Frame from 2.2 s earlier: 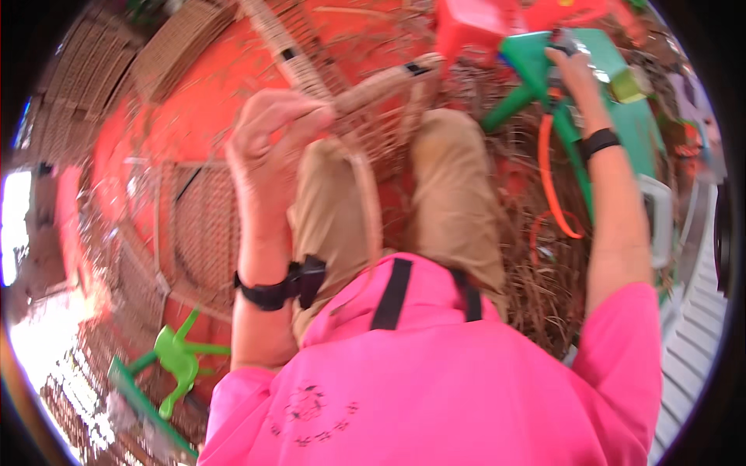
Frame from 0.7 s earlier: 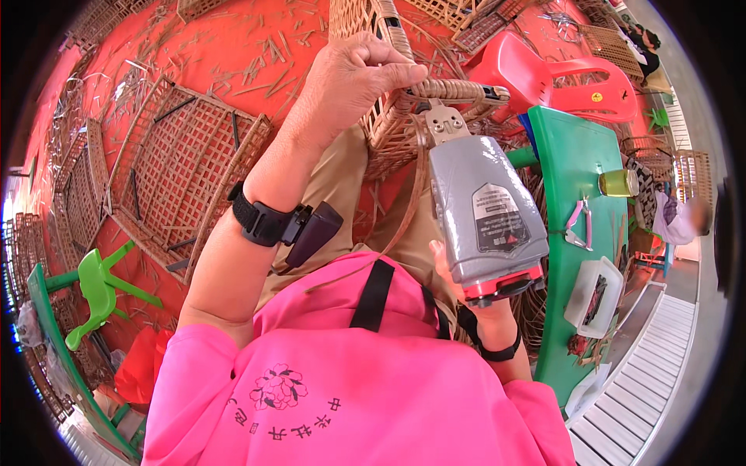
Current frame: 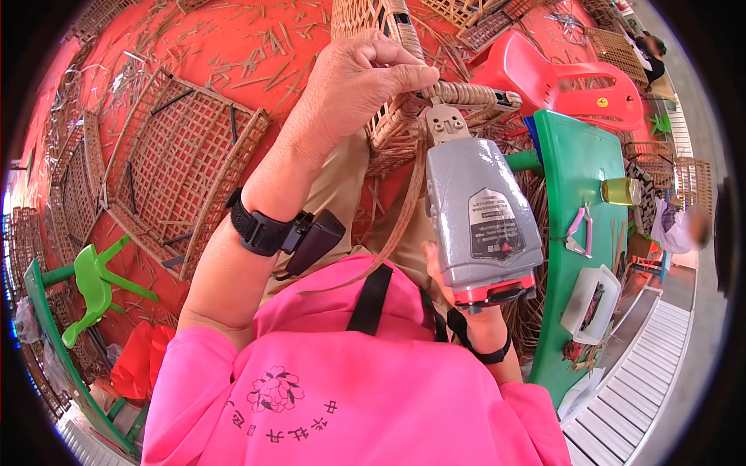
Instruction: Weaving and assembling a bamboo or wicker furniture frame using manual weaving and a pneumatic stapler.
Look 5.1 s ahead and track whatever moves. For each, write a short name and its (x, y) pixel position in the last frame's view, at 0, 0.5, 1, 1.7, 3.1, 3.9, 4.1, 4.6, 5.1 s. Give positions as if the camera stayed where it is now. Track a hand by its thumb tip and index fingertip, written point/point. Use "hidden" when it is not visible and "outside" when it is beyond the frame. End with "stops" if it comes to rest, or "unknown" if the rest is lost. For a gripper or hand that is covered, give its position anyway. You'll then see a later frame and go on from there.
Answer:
grey pneumatic stapler: (478, 216) (475, 216) (465, 208) (532, 220) (583, 151) stops
pink-handled cutters: (580, 230) (580, 230) (580, 230) (580, 230) (580, 230) (603, 217) (606, 207) (482, 188) (468, 192)
woven wicker furniture frame: (391, 82) (391, 81) (389, 71) (397, 48) (394, 24) (411, 18) (413, 18) (413, 16) (399, 17)
flat wicker strip: (401, 223) (393, 221) (385, 219) (393, 187) (313, 244) hidden hidden hidden (328, 200)
right hand: (425, 250)/(433, 228) (430, 261)/(431, 234) (425, 259)/(423, 227) (481, 246)/(503, 234) (589, 187)/(600, 190) (596, 220)/(611, 223) (601, 214)/(610, 213) (495, 209)/(488, 198) (454, 219)/(465, 180)

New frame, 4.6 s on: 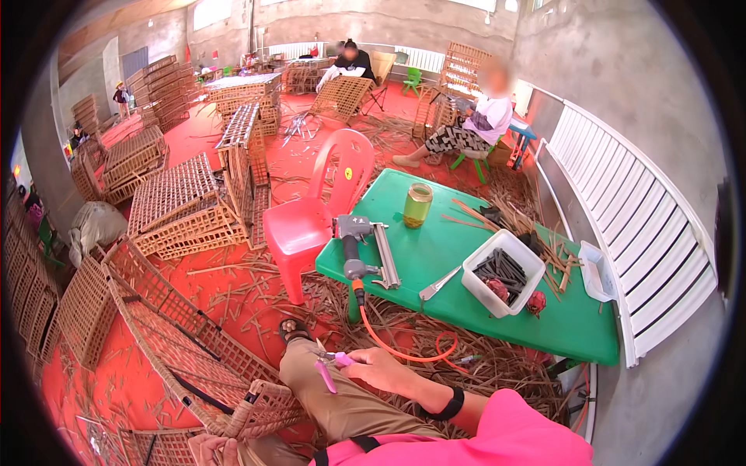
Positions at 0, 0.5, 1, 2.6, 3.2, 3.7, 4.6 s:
pink-handled cutters: (330, 365) (329, 374) (331, 375) (252, 408) (383, 279) (412, 249) (414, 260)
woven wicker furniture frame: (192, 349) (190, 356) (200, 391) (215, 427) (196, 369) hidden hidden
flat wicker strip: hidden (262, 462) (279, 457) outside outside hidden hidden
left hand: (231, 439)/(225, 440) (234, 438)/(226, 436) (241, 441)/(234, 439) (220, 431)/(218, 432) (251, 461)/(236, 458) unknown
right hand: (345, 368)/(341, 363) (336, 398)/(322, 369) (335, 403)/(315, 362) (275, 393)/(237, 386) (363, 297)/(383, 267) (399, 262)/(423, 247) (358, 323)/(349, 308)

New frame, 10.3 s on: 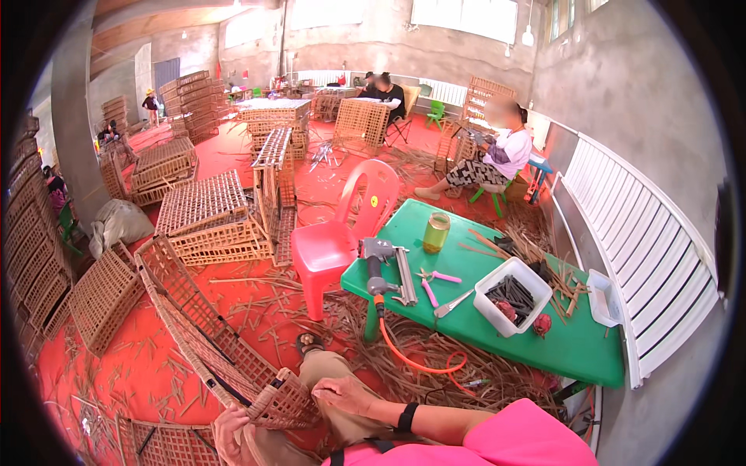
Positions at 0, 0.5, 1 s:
left hand: (252, 425)/(243, 413) (251, 426)/(246, 423) outside/(241, 459)

